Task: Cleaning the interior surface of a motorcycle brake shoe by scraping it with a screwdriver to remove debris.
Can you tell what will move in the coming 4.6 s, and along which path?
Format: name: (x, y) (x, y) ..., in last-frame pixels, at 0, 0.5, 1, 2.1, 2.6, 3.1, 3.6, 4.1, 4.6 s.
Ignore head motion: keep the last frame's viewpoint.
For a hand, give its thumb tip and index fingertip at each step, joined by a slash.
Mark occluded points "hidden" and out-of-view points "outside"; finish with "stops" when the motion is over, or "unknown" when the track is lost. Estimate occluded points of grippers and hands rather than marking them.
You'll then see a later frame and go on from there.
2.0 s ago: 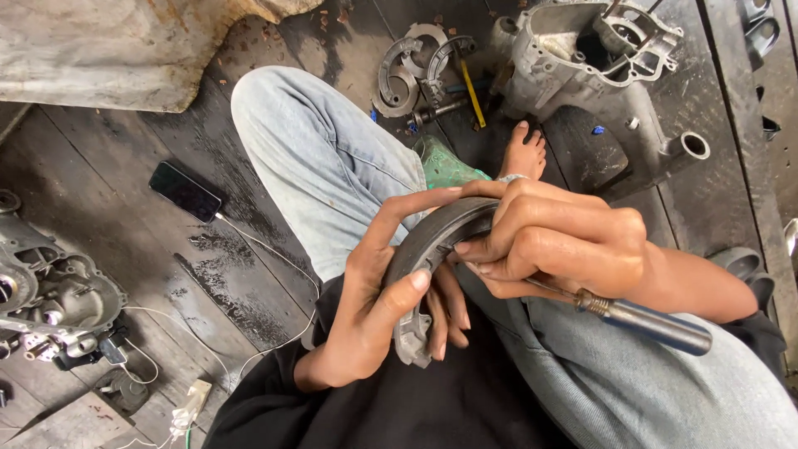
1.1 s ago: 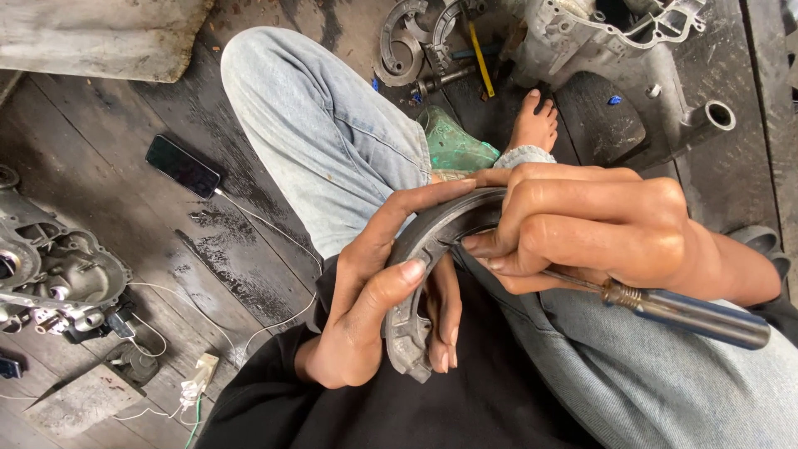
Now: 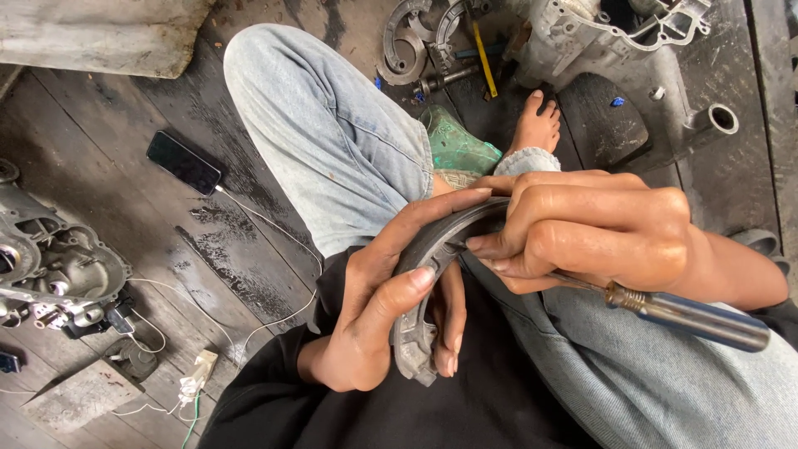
curved grey metal brake shoe: (429, 249) (435, 249) (425, 241) (435, 245) (431, 247) (432, 243) (468, 286) (477, 293) (474, 277)
blue and amber handled screwdriver: (616, 294) (634, 291) (601, 284) (611, 303) (608, 304) (607, 295) (792, 249) outside (766, 285)
left hand: (422, 264)/(478, 187) (420, 270)/(484, 196) (412, 256)/(456, 165) (429, 286)/(450, 178) (414, 289)/(443, 184) (418, 272)/(448, 171) (435, 348)/(485, 232) (454, 358)/(504, 247) (457, 330)/(493, 223)
right hand: (492, 272)/(529, 269) (497, 278)/(547, 284) (469, 268)/(514, 261) (464, 261)/(497, 272) (464, 264)/(520, 283) (456, 233)/(529, 268) (729, 186)/(763, 197) (760, 168)/(786, 185) (628, 263)/(701, 264)

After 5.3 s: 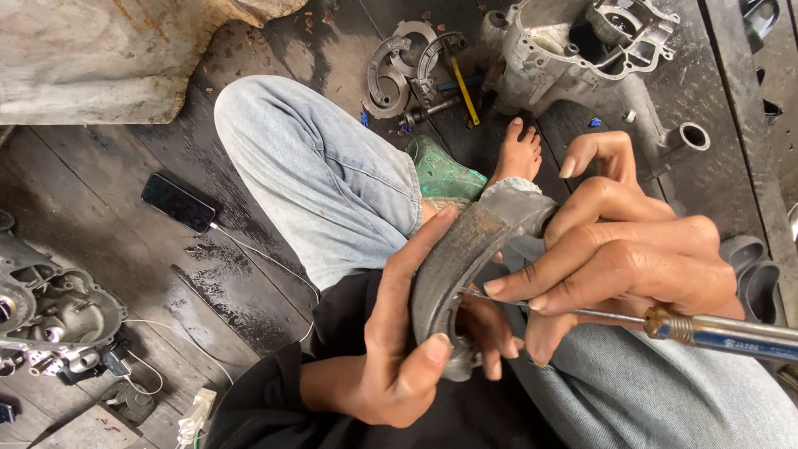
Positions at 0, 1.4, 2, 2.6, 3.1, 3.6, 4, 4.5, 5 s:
curved grey metal brake shoe: (451, 268) (457, 286) (446, 284) (444, 279) (436, 276) (429, 272) (438, 277) stops
blue and amber handled screwdriver: (656, 324) (658, 317) (640, 317) (632, 316) (621, 307) (616, 300) (623, 280) (629, 280) (625, 315)
left hand: (442, 333)/(439, 220) (458, 325)/(477, 239) (448, 326)/(459, 237) (439, 323)/(455, 234) (422, 311)/(466, 236) (415, 283)/(472, 229) (431, 286)/(482, 216) (421, 294)/(481, 226) (421, 299)/(484, 228)
right hand: (561, 318)/(539, 314) (534, 328)/(529, 310) (509, 336)/(536, 326) (492, 319)/(524, 309) (479, 307)/(524, 306) (477, 287)/(530, 295) (490, 288)/(552, 287) (495, 308)/(556, 300) (482, 312)/(538, 313)

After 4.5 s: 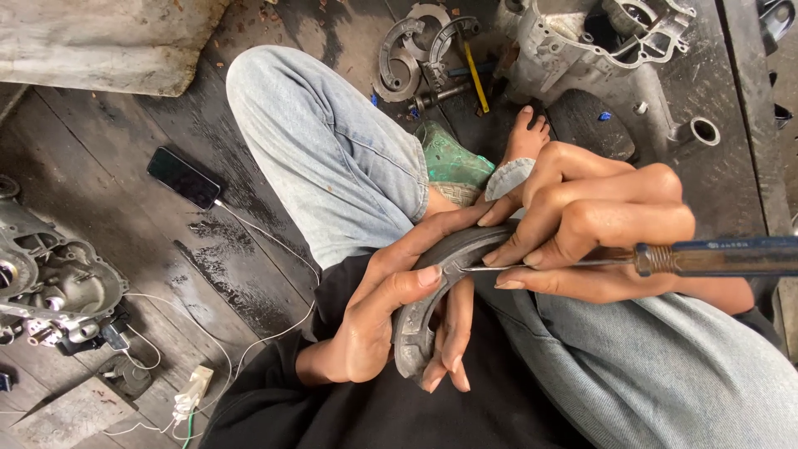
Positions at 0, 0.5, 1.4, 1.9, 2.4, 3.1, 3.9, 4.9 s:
curved grey metal brake shoe: (450, 258) (448, 261) (451, 268) (434, 242) (438, 245) (435, 249) (438, 258) (433, 251)
blue and amber handled screwdriver: (643, 259) (638, 294) (636, 323) (632, 302) (619, 298) (615, 290) (624, 297) (608, 293)
left hand: (431, 270)/(492, 207) (430, 275)/(495, 209) (432, 280)/(502, 226) (417, 250)/(480, 177) (423, 248)/(490, 188) (414, 269)/(482, 195) (420, 271)/(489, 222) (416, 261)/(489, 216)
right hand: (504, 287)/(567, 280) (491, 291)/(548, 292) (498, 299)/(545, 294) (493, 232)/(563, 258) (477, 262)/(532, 269) (477, 270)/(535, 279) (488, 279)/(542, 289) (482, 265)/(533, 274)

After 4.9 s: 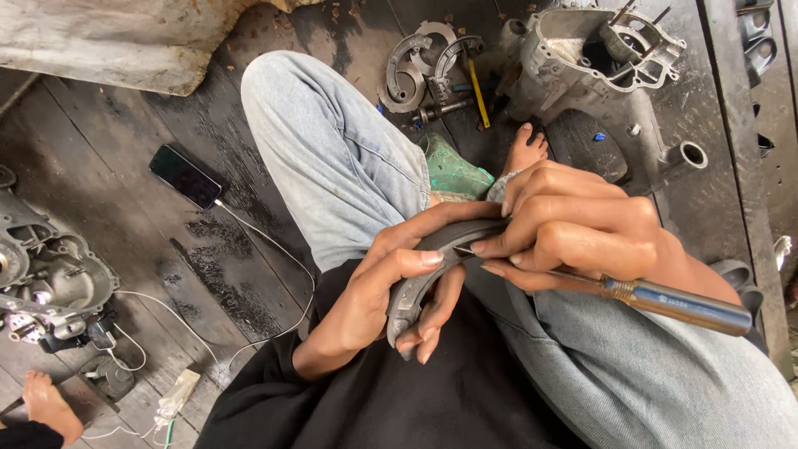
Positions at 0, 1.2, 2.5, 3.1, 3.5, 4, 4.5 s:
curved grey metal brake shoe: (441, 246) (451, 187) (473, 190) (480, 197) (461, 182) (468, 182) (454, 176)
blue and amber handled screwdriver: (611, 287) (599, 277) (588, 312) (596, 315) (574, 311) (580, 286) (544, 303)
left hand: (426, 254)/(495, 215) (429, 199)/(473, 157) (443, 197)/(487, 207) (446, 204)/(506, 203) (429, 198)/(477, 196) (430, 191)/(480, 191) (422, 186)/(459, 191)
right hand: (488, 260)/(539, 269) (473, 289)/(513, 247) (495, 249)/(544, 290) (498, 236)/(525, 279) (470, 247)/(523, 280) (480, 210)/(532, 262) (439, 242)/(487, 275)

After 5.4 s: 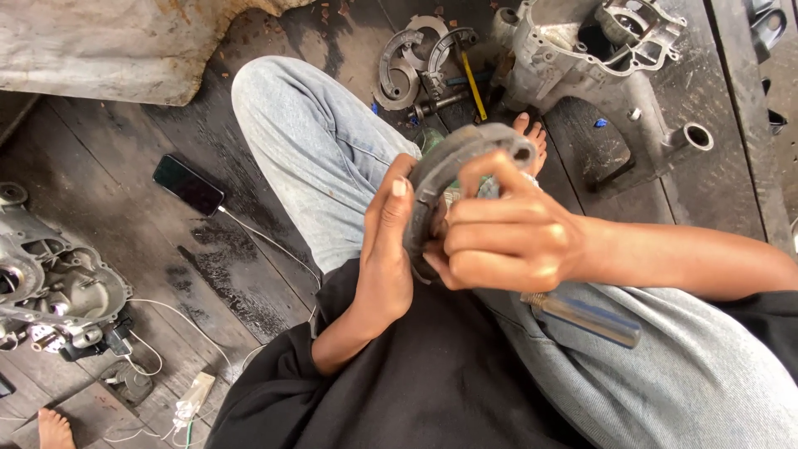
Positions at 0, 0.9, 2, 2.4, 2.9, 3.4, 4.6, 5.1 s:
curved grey metal brake shoe: (434, 175) (435, 179) (435, 173) (438, 172) (433, 167) (446, 170) (455, 186) (455, 188)
blue and amber handled screwdriver: (531, 297) (540, 280) (543, 273) (548, 271) (540, 271) (552, 287) (562, 321) (551, 338)
left hand: (399, 182)/(441, 189) (402, 192)/(441, 197) (402, 188)/(439, 196) (409, 185)/(443, 186) (405, 176)/(437, 177) (416, 193)/(420, 162) (424, 198)/(446, 169) (428, 199)/(456, 196)
right hand: (427, 244)/(472, 271) (438, 215)/(496, 260) (446, 197)/(501, 246) (445, 198)/(494, 239) (430, 217)/(479, 245) (437, 237)/(478, 257) (464, 255)/(504, 269) (454, 291)/(486, 286)

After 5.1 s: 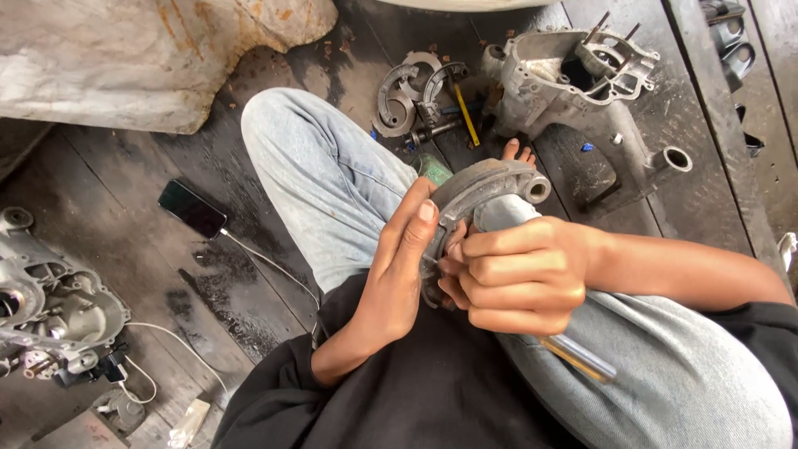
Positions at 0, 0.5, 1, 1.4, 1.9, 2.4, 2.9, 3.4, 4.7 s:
blue and amber handled screwdriver: (544, 335) (542, 322) (537, 338) (548, 329) (555, 329) (559, 338) (546, 328) (541, 333) (539, 306)
left hand: (429, 209)/(455, 208) (429, 203)/(457, 221) (430, 215)/(451, 196) (427, 217)/(433, 183) (431, 223)/(437, 192) (441, 212)/(466, 213) (429, 206)/(435, 176) (428, 213)/(437, 187) (426, 200)/(448, 177)
right hand: (453, 291)/(483, 290) (455, 260)/(489, 276) (442, 281)/(473, 298) (453, 274)/(483, 289) (459, 278)/(496, 295) (463, 295)/(488, 312) (454, 272)/(478, 296) (439, 279)/(471, 296) (447, 255)/(480, 273)

